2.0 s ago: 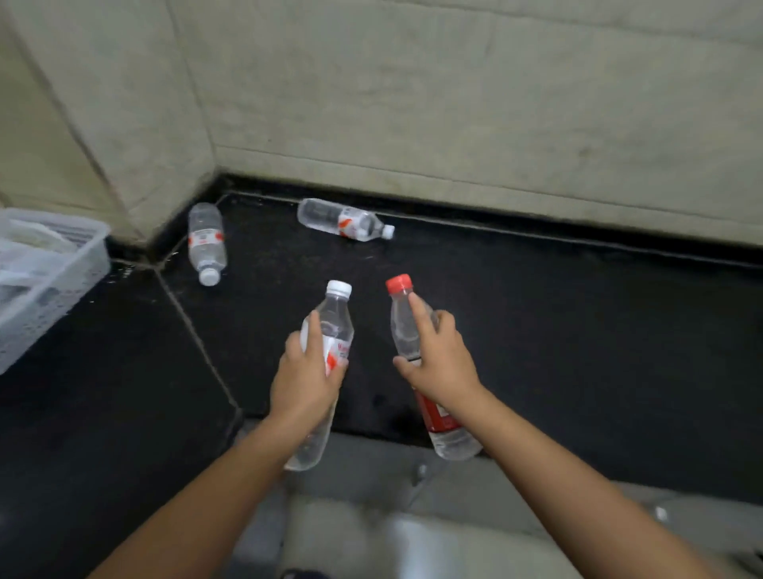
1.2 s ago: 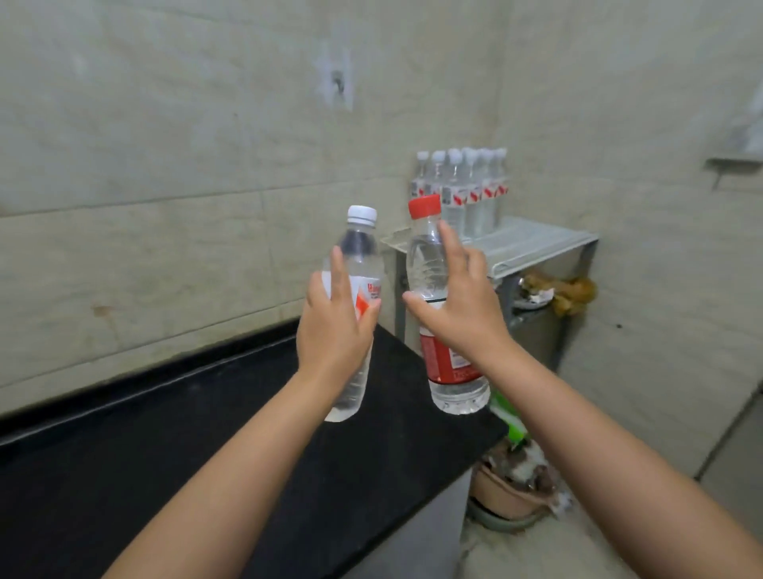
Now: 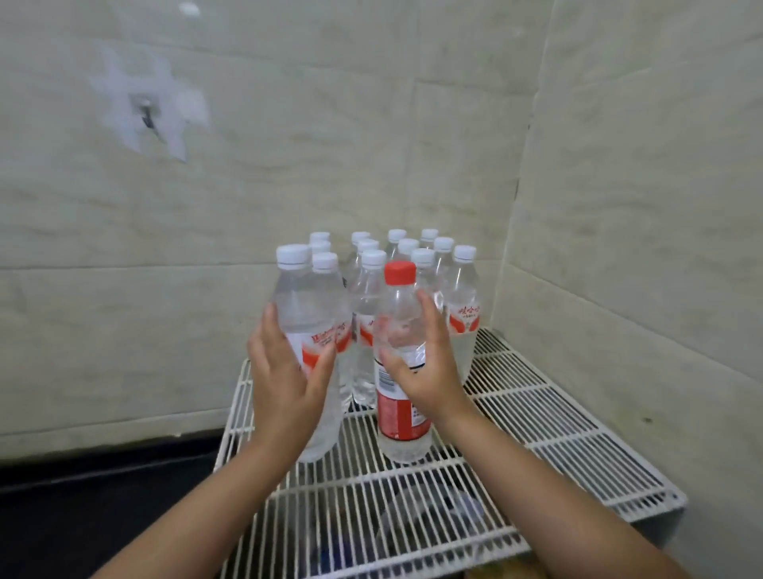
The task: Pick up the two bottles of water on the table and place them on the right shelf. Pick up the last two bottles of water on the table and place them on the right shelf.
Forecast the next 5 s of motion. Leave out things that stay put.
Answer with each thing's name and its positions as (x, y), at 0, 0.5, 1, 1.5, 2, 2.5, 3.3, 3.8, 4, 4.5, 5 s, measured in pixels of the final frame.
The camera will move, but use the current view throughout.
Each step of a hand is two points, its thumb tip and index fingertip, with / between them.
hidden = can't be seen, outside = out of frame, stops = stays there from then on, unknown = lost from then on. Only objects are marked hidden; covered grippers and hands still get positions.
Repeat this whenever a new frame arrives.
white-capped water bottle: (305, 355) (324, 370) (326, 373) (323, 369) (333, 367) (337, 367) (340, 353) stops
red-capped water bottle: (403, 364) (397, 370) (400, 372) (393, 365) (387, 363) (389, 363) (392, 347) stops
left hand: (332, 344)/(270, 295) (357, 364)/(300, 315) (335, 290)/(342, 260) (338, 292)/(318, 257) (340, 283)/(322, 255) (352, 288)/(335, 259) outside unknown
right hand: (375, 346)/(412, 289) (375, 353)/(406, 294) (371, 275)/(406, 279) (368, 290)/(379, 274) (369, 286)/(363, 262) (375, 283)/(365, 260) (59, 323)/(94, 290) unknown

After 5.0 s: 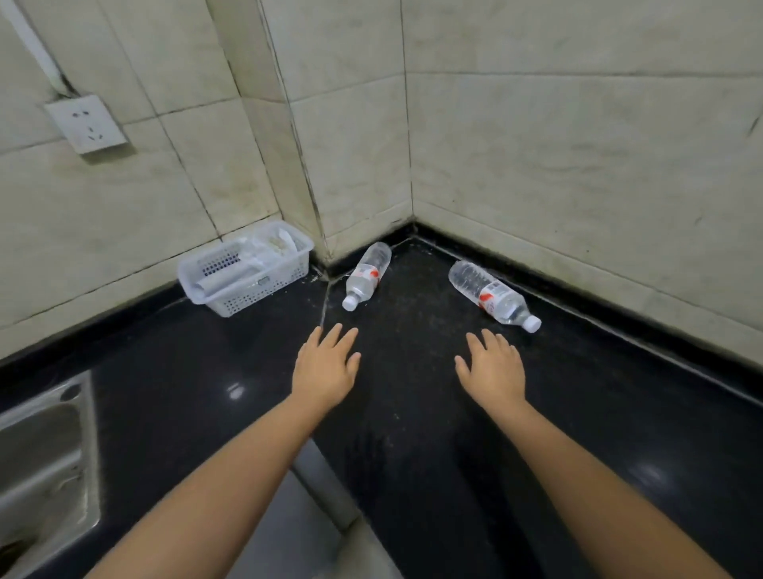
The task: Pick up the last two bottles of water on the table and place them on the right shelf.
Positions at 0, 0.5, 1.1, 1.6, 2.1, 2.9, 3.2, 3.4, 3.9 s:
white-capped water bottle: (367, 275) (368, 279) (385, 303) (370, 406) (368, 425) (422, 452) outside outside hidden
white-capped water bottle: (492, 295) (493, 295) (478, 327) (490, 457) (491, 471) outside outside hidden hidden
left hand: (355, 350)/(352, 324) (371, 272)/(362, 261) (376, 304)/(389, 277) (359, 398)/(391, 411) (398, 415)/(383, 363) (441, 449)/(468, 399) outside unknown
right hand: (457, 357)/(470, 330) (462, 287)/(485, 267) (460, 323)/(457, 302) (483, 457)/(445, 438) (459, 428)/(516, 396) (490, 540)/(552, 503) outside unknown

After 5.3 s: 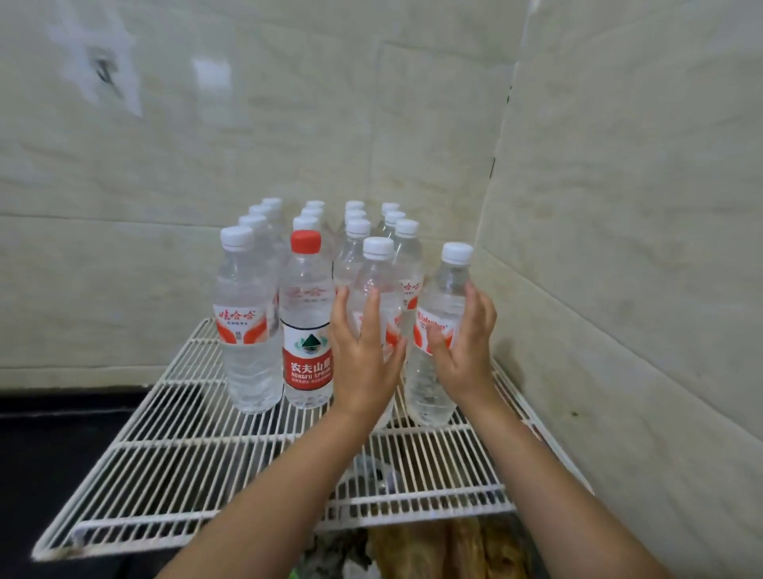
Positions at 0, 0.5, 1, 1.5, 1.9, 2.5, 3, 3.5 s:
white-capped water bottle: (373, 334) (377, 341) (359, 337) (359, 337) (356, 337) (357, 322) stops
white-capped water bottle: (440, 337) (446, 340) (437, 341) (437, 342) (424, 339) (403, 327) (405, 320) (409, 320)
left hand: (407, 340)/(380, 284) (380, 264)/(375, 214) (386, 258)/(366, 224) (382, 263)/(382, 240) (379, 262)/(374, 249) (376, 250)/(367, 241) (377, 248)/(368, 240) (357, 273)/(344, 214)
right hand: (426, 309)/(460, 284) (454, 255)/(476, 247) (428, 258)/(419, 246) (425, 261)/(431, 254) (432, 267)/(416, 252) (403, 252)/(399, 230) (401, 251)/(399, 228) (393, 263)/(403, 218)

